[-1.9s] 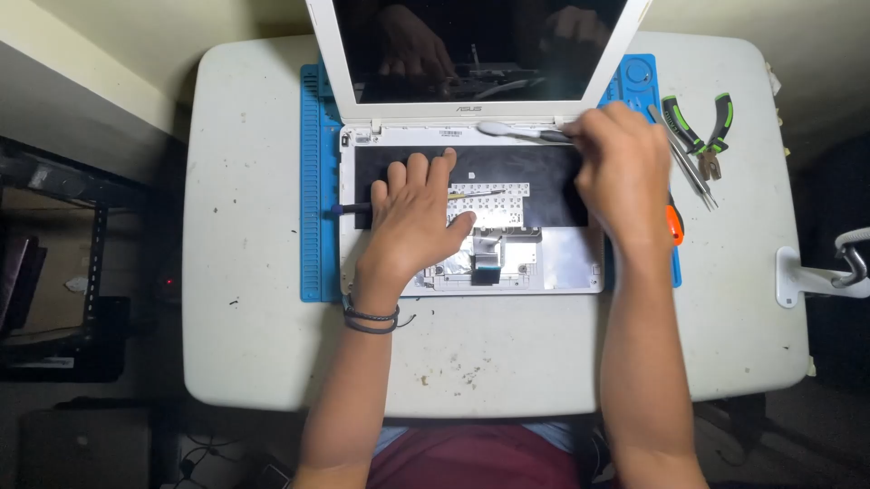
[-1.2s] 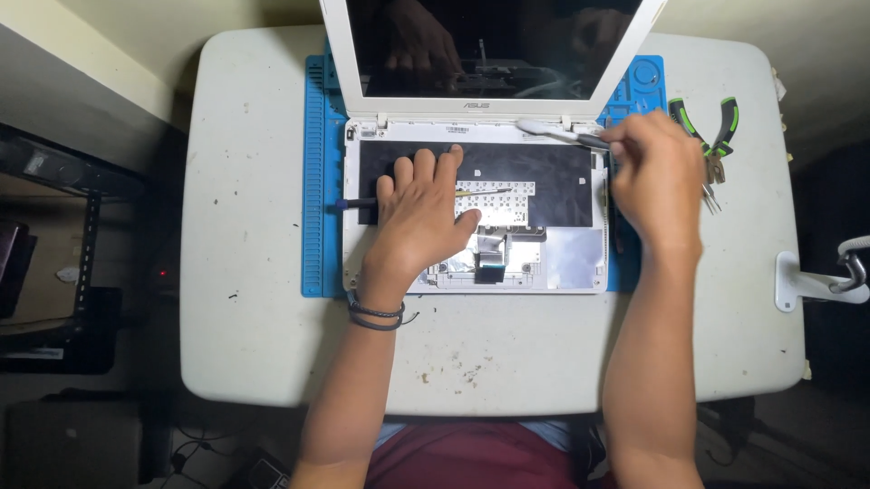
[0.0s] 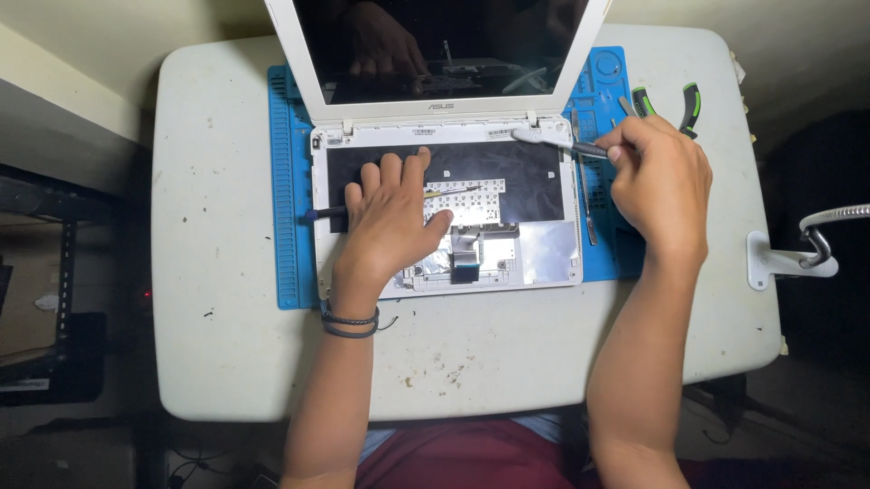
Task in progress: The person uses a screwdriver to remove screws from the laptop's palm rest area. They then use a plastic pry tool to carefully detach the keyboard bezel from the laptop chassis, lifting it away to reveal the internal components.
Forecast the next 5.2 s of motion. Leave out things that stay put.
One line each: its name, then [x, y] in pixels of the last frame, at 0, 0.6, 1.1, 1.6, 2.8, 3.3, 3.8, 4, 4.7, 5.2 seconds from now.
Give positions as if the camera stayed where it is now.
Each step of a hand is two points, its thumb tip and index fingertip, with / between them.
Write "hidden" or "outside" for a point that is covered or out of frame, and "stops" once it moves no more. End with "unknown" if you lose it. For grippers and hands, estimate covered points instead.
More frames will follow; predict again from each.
white and black toothbrush: [574, 145] [610, 146] [603, 167] [585, 164] [576, 163] [583, 173] [574, 164] [576, 165] stops
blue-capped precision screwdriver: [340, 212] [340, 212] [356, 191] [395, 181] [405, 171] stops
left hand: [448, 211]/[426, 158] [448, 212]/[425, 157] [450, 196]/[444, 166] [487, 205]/[500, 155] [497, 199]/[506, 158] [503, 199]/[516, 149] stops
right hand: [629, 153]/[602, 153] [670, 165]/[648, 162] [642, 190]/[633, 189] [621, 194]/[599, 166] [594, 189]/[577, 157] [598, 192]/[589, 175] [584, 185]/[578, 167] [587, 186]/[579, 169] [593, 189]/[585, 170] [595, 193]/[586, 177]

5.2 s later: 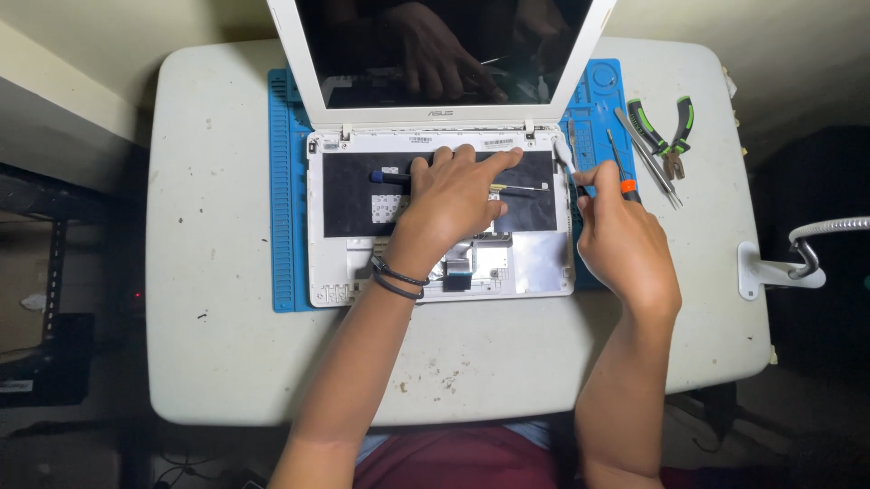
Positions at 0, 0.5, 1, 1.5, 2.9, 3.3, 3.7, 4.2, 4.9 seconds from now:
right hand: [592, 202]/[583, 186] [590, 202]/[581, 186] [579, 196]/[570, 179] [570, 196]/[562, 179] [586, 191]/[581, 177] [584, 210]/[579, 193] [580, 200]/[577, 183] [586, 214]/[582, 200] [575, 195]/[564, 180]

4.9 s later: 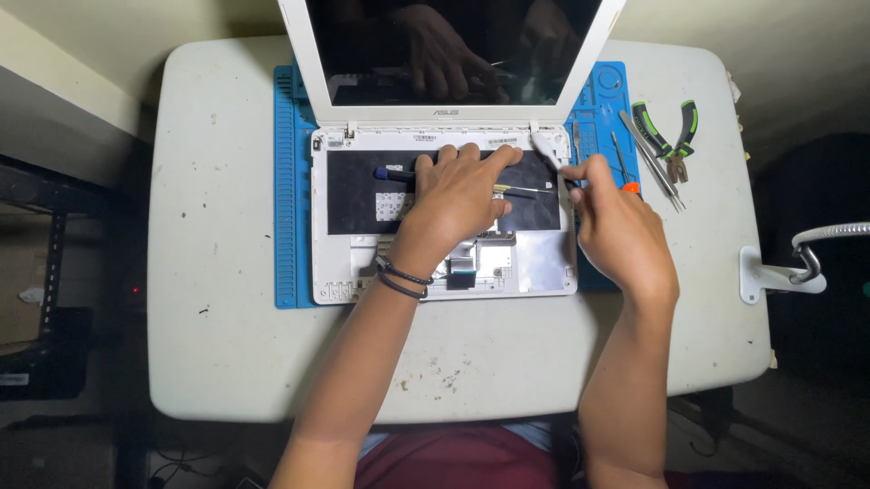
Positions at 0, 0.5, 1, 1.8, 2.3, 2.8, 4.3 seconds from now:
white and black toothbrush: [564, 174] [561, 175] [555, 176] [445, 160] [371, 150] stops
blue-capped precision screwdriver: [411, 177] [411, 177] [411, 177] [404, 179] [494, 243] [486, 237] [375, 139]
left hand: [505, 206]/[514, 160] [504, 205]/[512, 162] [503, 205]/[509, 161] [467, 219]/[489, 191] [497, 225]/[484, 219] [474, 222]/[469, 227] [430, 220]/[431, 208]
right hand: [579, 196]/[569, 180] [579, 194]/[567, 180] [571, 198]/[563, 184] [490, 164]/[457, 159] [396, 140]/[389, 146] [394, 146]/[388, 149] [405, 146]/[383, 144]

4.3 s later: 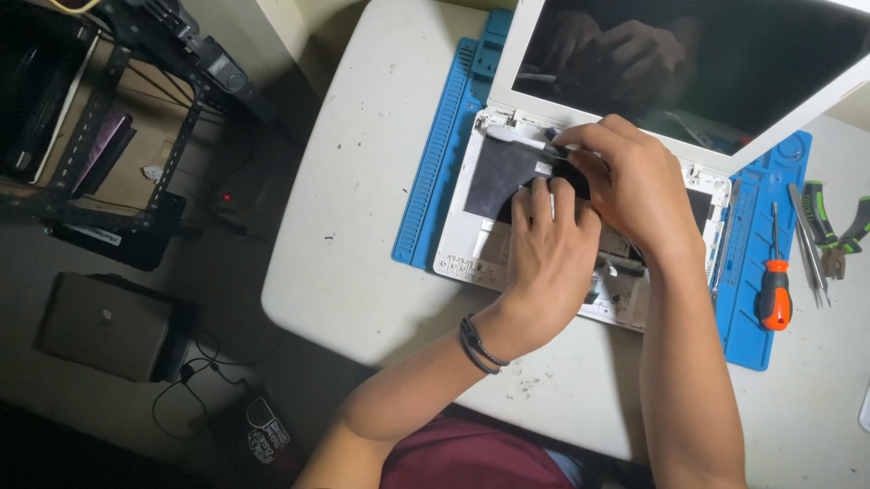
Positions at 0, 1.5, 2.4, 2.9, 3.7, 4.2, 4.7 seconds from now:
white and black toothbrush: [546, 147] [557, 148] [557, 144] [615, 201] [521, 206] [530, 197] [539, 183]
left hand: [572, 231]/[579, 220] [595, 259]/[555, 205] [598, 258]/[555, 206] [513, 165]/[536, 175] [521, 174]/[531, 171] [531, 176]/[536, 168] [537, 154]/[541, 167]
right hand: [581, 153]/[561, 146] [593, 156]/[582, 160] [587, 148]/[577, 148] [651, 203]/[643, 202] [560, 206]/[547, 210] [568, 202]/[561, 206] [574, 190]/[574, 189]

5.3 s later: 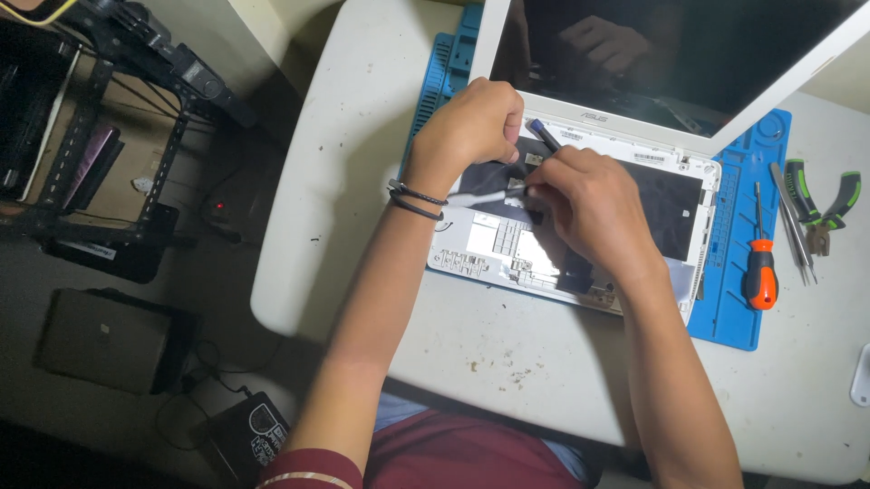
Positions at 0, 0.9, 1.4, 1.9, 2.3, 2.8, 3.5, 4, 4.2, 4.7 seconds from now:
white and black toothbrush: [510, 194] [562, 152] [503, 151] [486, 171] [487, 160] [488, 156] [510, 140] [518, 146] [509, 163] [479, 153]
left hand: [511, 159]/[502, 148] [593, 235]/[607, 186] [603, 239]/[583, 216] [583, 260]/[590, 232] [590, 280]/[612, 197] [585, 267]/[602, 196] [576, 270]/[579, 249] [573, 260]/[578, 232] [573, 263]/[580, 243] [573, 163]/[581, 177]
right hand: [543, 185]/[535, 188] [598, 151]/[586, 142] [527, 138]/[523, 143] [495, 154]/[499, 159] [505, 132]/[497, 139] [507, 129]/[500, 134] [539, 126]/[535, 128] [547, 142]/[539, 143] [530, 156]/[527, 159] [573, 186]/[575, 174]

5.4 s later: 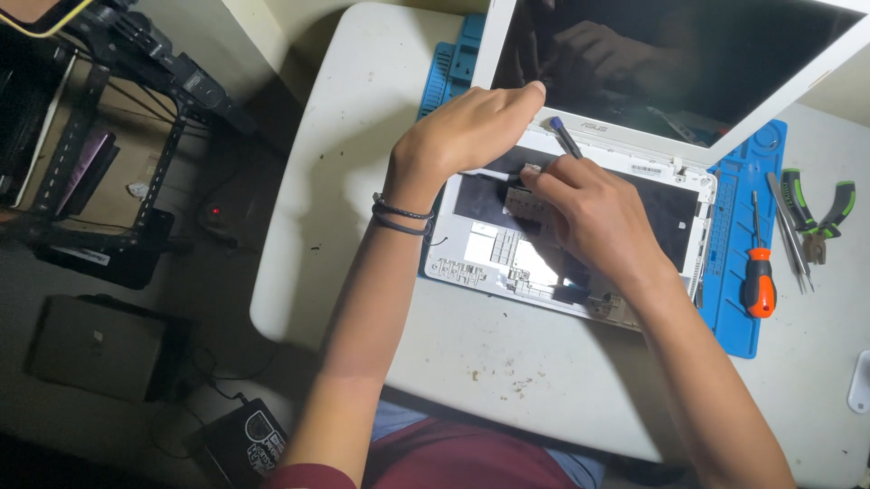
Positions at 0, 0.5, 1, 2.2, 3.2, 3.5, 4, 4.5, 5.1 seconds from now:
white and black toothbrush: [508, 178] [526, 174] [530, 184] [543, 229] [510, 237] [535, 231] [505, 263] [509, 269] [549, 233]
left hand: [535, 91]/[492, 115] [491, 143]/[501, 161] [479, 140]/[496, 151] [493, 150]/[515, 146] [497, 159]/[521, 147] [493, 156]/[521, 147] stops
right hand: [569, 197]/[529, 176] [555, 182]/[542, 178] [558, 191]/[556, 195] [593, 249]/[566, 233] [548, 241]/[532, 241] [583, 239]/[555, 230] [545, 268]/[528, 262] [539, 277]/[535, 270] [591, 245]/[571, 237]

